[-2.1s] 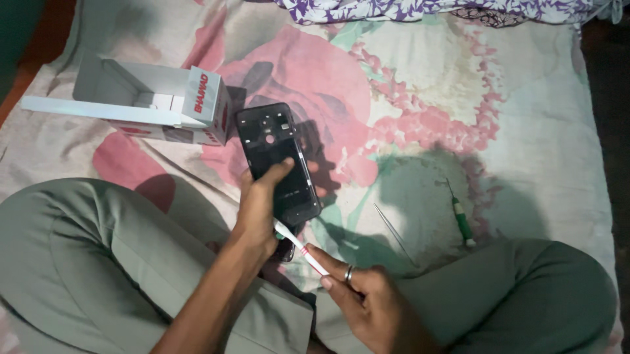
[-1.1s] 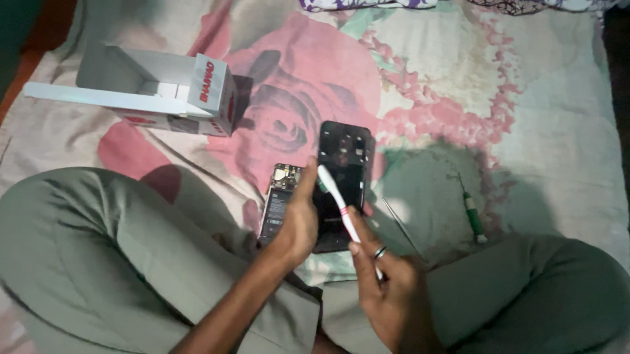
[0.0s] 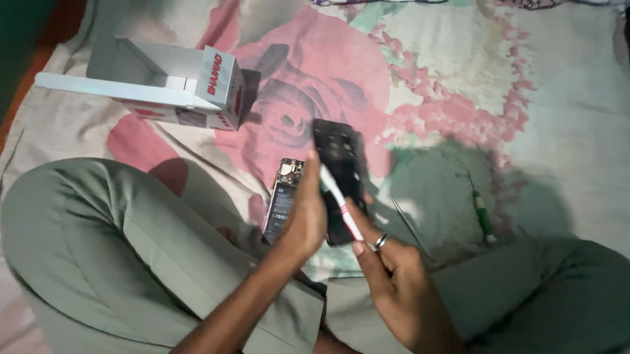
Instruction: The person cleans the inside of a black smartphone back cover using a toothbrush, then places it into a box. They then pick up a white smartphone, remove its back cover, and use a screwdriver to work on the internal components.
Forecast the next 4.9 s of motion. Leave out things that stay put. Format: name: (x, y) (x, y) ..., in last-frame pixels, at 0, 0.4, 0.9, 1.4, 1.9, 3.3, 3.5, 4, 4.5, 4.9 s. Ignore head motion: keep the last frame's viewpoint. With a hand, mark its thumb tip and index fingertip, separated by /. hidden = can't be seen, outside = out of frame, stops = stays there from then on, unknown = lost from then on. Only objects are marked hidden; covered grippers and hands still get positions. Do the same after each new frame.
black phone back cover: (340, 181) (280, 143) (274, 140) (274, 137) (322, 164) (357, 209) (352, 208) (352, 210) (336, 202) (343, 208)
red and white toothbrush: (348, 216) (354, 225) (325, 247) (340, 229) (373, 200) (376, 212) (371, 213) (360, 218) (353, 219) (346, 220)
left hand: (306, 153)/(349, 172) (246, 120)/(299, 134) (236, 118)/(292, 131) (239, 113)/(291, 132) (324, 149)/(323, 174) (330, 159)/(375, 185) (325, 162)/(373, 192) (340, 175)/(362, 161) (297, 155)/(348, 156) (304, 156)/(364, 157)
right hand: (356, 251)/(348, 213) (363, 254)/(351, 212) (342, 264)/(326, 225) (356, 254)/(338, 215) (377, 235)/(373, 196) (375, 230)/(380, 191) (370, 236)/(375, 197) (358, 245)/(362, 200) (360, 256)/(359, 210) (352, 253)/(355, 205)

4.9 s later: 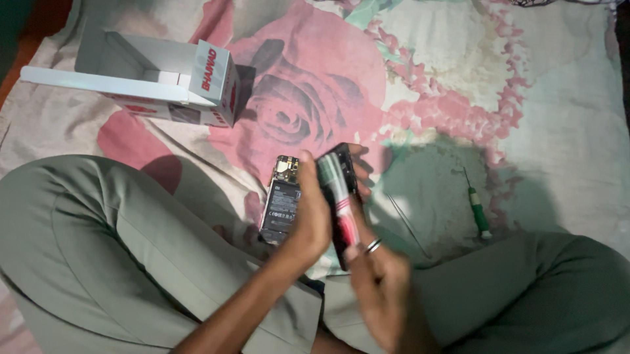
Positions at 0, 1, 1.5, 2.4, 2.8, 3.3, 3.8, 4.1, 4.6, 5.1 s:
black phone back cover: (342, 205) (325, 204) (291, 170) (289, 166) (290, 167) (288, 167) (290, 168) (287, 165) (281, 160) (247, 158)
red and white toothbrush: (345, 217) (334, 238) (357, 256) (366, 245) (362, 246) (380, 235) (358, 252) (370, 241) (356, 249) (378, 231)
left hand: (302, 152)/(362, 154) (280, 126)/(362, 147) (220, 113)/(300, 109) (220, 108)/(304, 100) (224, 109)/(305, 103) (221, 107)/(302, 100) (227, 108)/(304, 107) (221, 107)/(298, 101) (211, 111)/(292, 102) (152, 108)/(240, 90)
right hand: (351, 250)/(354, 201) (355, 271)/(335, 234) (389, 284)/(363, 253) (388, 273)/(372, 242) (383, 276)/(364, 245) (395, 265)/(383, 231) (376, 280)/(362, 243) (384, 270)/(371, 239) (376, 275)/(362, 248) (387, 257)/(381, 209)

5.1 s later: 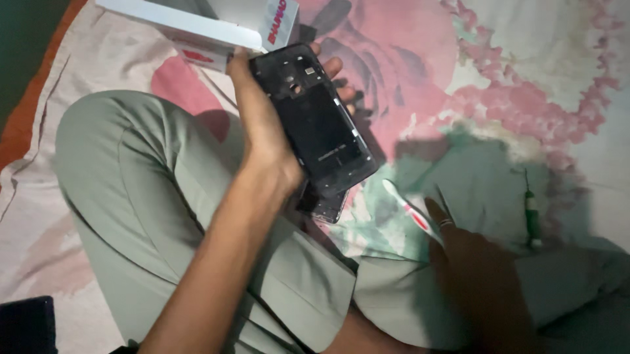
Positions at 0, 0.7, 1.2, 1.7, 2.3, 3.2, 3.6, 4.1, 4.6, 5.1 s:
black phone back cover: (313, 120) (307, 118) (310, 121) (305, 123) (337, 145) (369, 173) (341, 147) (293, 123) (302, 134) (313, 147)
red and white toothbrush: (420, 220) (384, 221) (384, 221) (384, 221) (384, 221) (384, 221) (384, 221) (384, 221) (384, 221) (382, 208)
left hand: (229, 50)/(318, 44) (231, 44)/(311, 45) (235, 48)/(315, 49) (235, 48)/(310, 54) (292, 58)/(368, 82) (363, 71)/(433, 126) (314, 45)/(385, 92) (249, 11)/(325, 57) (312, 50)/(309, 65) (349, 106)/(311, 88)
right hand: (432, 248)/(433, 197) (322, 229)/(321, 225) (324, 235)/(325, 230) (397, 204)/(396, 191) (473, 218)/(461, 220) (489, 238)/(489, 240) (548, 227)/(545, 229) (537, 219)/(539, 220) (508, 235)/(521, 232) (388, 220)/(394, 217)

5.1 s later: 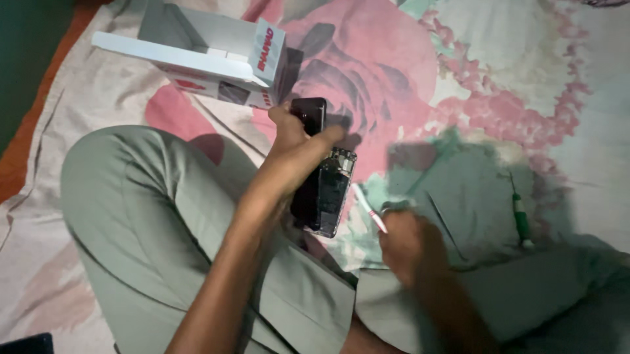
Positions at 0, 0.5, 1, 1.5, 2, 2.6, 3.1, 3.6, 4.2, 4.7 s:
black phone back cover: (307, 167) (330, 181) (332, 191) (329, 191) (332, 193) (374, 205) (376, 212) (370, 212) (378, 218) (384, 231)
red and white toothbrush: (377, 219) (425, 219) stops
smartphone body with battery: (333, 193) (333, 193) (339, 200) (335, 199) (339, 201) (386, 213) (390, 222) (383, 222) (394, 227) (402, 240)
left hand: (339, 128)/(301, 111) (353, 148)/(311, 130) (337, 181)/(314, 143) (333, 187)/(302, 154) (336, 188)/(320, 158) (376, 202)/(384, 185) (398, 166)/(375, 191) (374, 160)/(374, 170) (389, 159)/(373, 185) (404, 177)/(388, 191)
right hand: (384, 231)/(389, 227) (351, 216)/(354, 201) (340, 223)/(342, 222) (341, 222)/(348, 216) (343, 222)/(351, 220) (428, 167)/(415, 178) (426, 169)/(418, 180) (406, 174)/(392, 184) (419, 171)/(405, 184) (406, 183)/(405, 207)

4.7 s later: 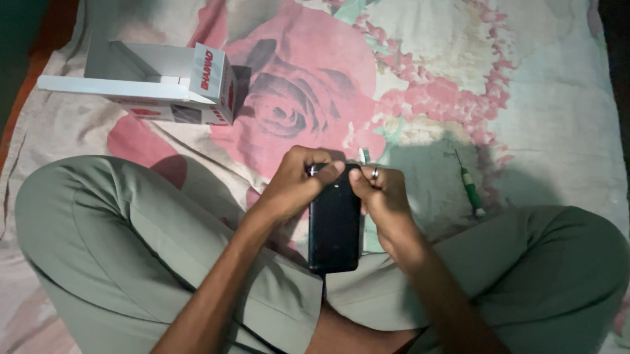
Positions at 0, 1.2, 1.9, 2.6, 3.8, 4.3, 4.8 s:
black phone back cover: (335, 217) (344, 193) (338, 180) (348, 166) (348, 150) (348, 156) (345, 167)
smartphone body with battery: (335, 218) (344, 194) (338, 181) (348, 166) (348, 150) (348, 156) (345, 167)
left hand: (342, 165)/(333, 180) (318, 149)/(323, 169) (320, 140)/(330, 142) (332, 148)/(320, 160) (308, 132)/(306, 145) (350, 157)/(334, 161) (340, 167)/(336, 159)
right hand: (350, 171)/(353, 193) (360, 170)/(365, 186) (352, 174)/(354, 171) (362, 170)/(365, 171) (395, 157)/(393, 163) (360, 163)/(368, 156) (352, 173)/(354, 167)

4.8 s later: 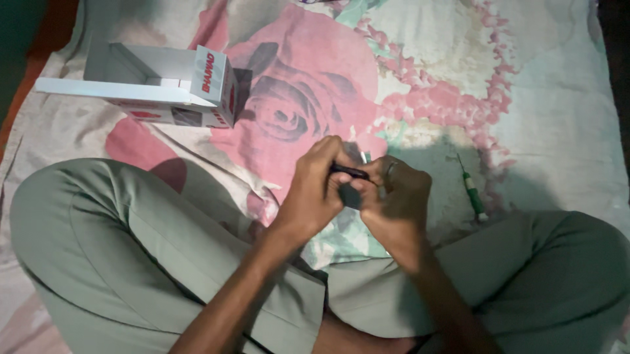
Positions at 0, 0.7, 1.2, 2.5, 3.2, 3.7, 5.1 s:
smartphone body with battery: (349, 172) (350, 178) (349, 176) (361, 172) (343, 182) stops
left hand: (344, 172)/(340, 164) (350, 173)/(341, 164) (341, 172)/(328, 170) (356, 190)/(354, 164) (357, 218)/(345, 169) (340, 225)/(366, 173) (352, 220)/(336, 171)
right hand: (356, 178)/(358, 172) (352, 180)/(354, 178) (357, 179)/(362, 176) (375, 175)/(377, 168) (348, 193)/(345, 161) (351, 198)/(341, 163) (360, 190)/(353, 162)

